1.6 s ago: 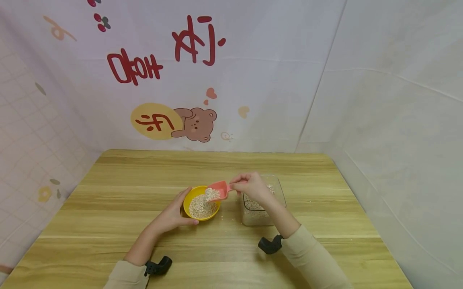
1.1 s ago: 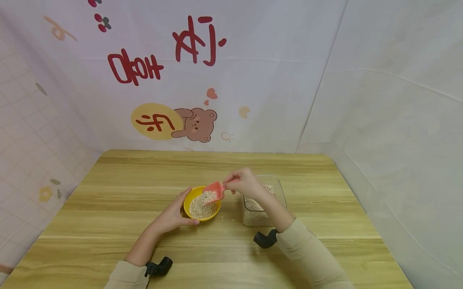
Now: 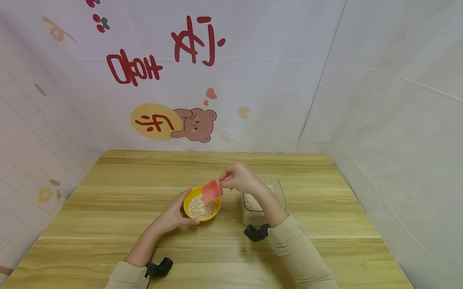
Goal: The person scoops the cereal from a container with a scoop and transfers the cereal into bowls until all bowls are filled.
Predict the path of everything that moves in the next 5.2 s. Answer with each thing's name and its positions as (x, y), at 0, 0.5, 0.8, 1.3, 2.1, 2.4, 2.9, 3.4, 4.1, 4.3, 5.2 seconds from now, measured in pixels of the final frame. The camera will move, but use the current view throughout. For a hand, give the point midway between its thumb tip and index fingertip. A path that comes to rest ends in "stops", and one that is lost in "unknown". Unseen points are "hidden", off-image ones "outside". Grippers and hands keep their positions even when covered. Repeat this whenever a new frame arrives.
pink plastic scoop: (214, 189) (215, 189) (215, 189) (221, 189) (243, 187) (253, 186) (265, 186) (268, 187) (267, 187) (266, 187) (256, 189)
right hand: (220, 185) (223, 184) (225, 186) (234, 186) (258, 186) (268, 186) (280, 186) (282, 187) (280, 186) (277, 187) (264, 186)

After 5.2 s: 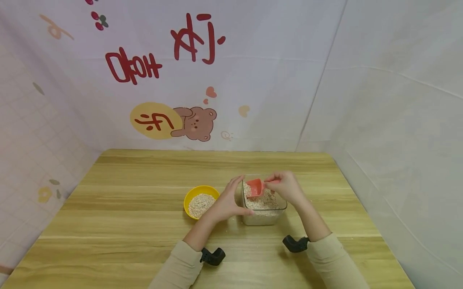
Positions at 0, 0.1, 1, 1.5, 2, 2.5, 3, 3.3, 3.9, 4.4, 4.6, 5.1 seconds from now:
pink plastic scoop: (257, 188) (257, 188) (262, 186) (265, 186) (266, 185) (260, 184) (251, 183) (244, 185) (232, 187) (225, 188) (223, 189) (217, 190)
right hand: (265, 185) (265, 185) (274, 185) (278, 184) (280, 184) (275, 183) (265, 183) (258, 183) (245, 184) (237, 185) (233, 185) (226, 185)

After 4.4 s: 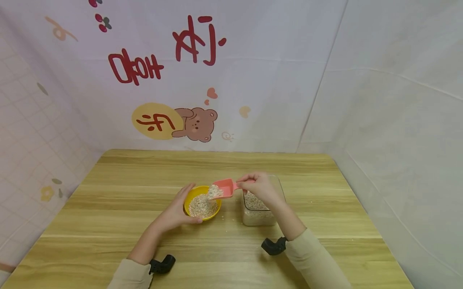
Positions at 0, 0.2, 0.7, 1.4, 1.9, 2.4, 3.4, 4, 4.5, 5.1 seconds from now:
pink plastic scoop: (225, 188) (223, 189) (218, 190) (218, 190) (217, 189) (217, 189) (223, 188) (233, 186) (249, 183) (264, 182)
right hand: (237, 185) (233, 185) (226, 185) (224, 185) (223, 183) (225, 182) (235, 183) (246, 182) (263, 181) (279, 180)

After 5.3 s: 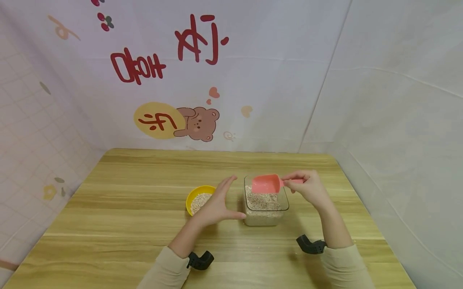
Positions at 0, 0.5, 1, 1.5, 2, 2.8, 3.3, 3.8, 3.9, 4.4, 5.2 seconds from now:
pink plastic scoop: (271, 184) (274, 190) (274, 193) (270, 197) (265, 199) (261, 198) (262, 198) (265, 196) (265, 196) (265, 191) (269, 187)
left hand: (242, 195) (250, 196) (252, 194) stops
right hand: (284, 182) (288, 188) (286, 190) (282, 196) (275, 198) (270, 196) (272, 194) (277, 195) (278, 194) (281, 191) (284, 187)

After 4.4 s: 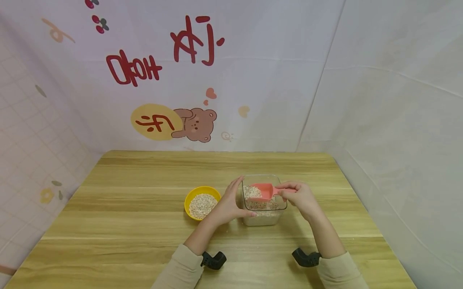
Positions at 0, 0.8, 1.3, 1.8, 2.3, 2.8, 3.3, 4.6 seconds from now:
pink plastic scoop: (263, 191) (266, 187) (255, 187) (242, 187) (233, 187) (226, 188) (220, 190) (217, 188)
right hand: (279, 191) (282, 186) (271, 186) (257, 186) (246, 186) (237, 187) (230, 188) (224, 185)

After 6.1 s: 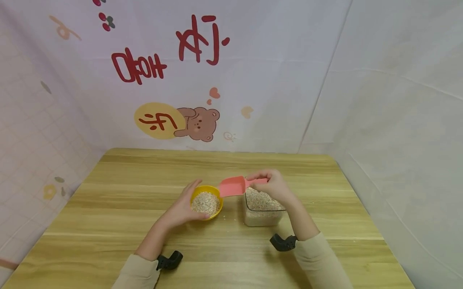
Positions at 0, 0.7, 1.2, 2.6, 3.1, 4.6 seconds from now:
pink plastic scoop: (237, 185) (258, 184) (272, 185) (276, 193) (270, 194) (259, 192)
left hand: (206, 198) (222, 193) (236, 193) (253, 193) stops
right hand: (250, 185) (274, 185) (287, 185) (287, 193) (279, 194) (267, 190)

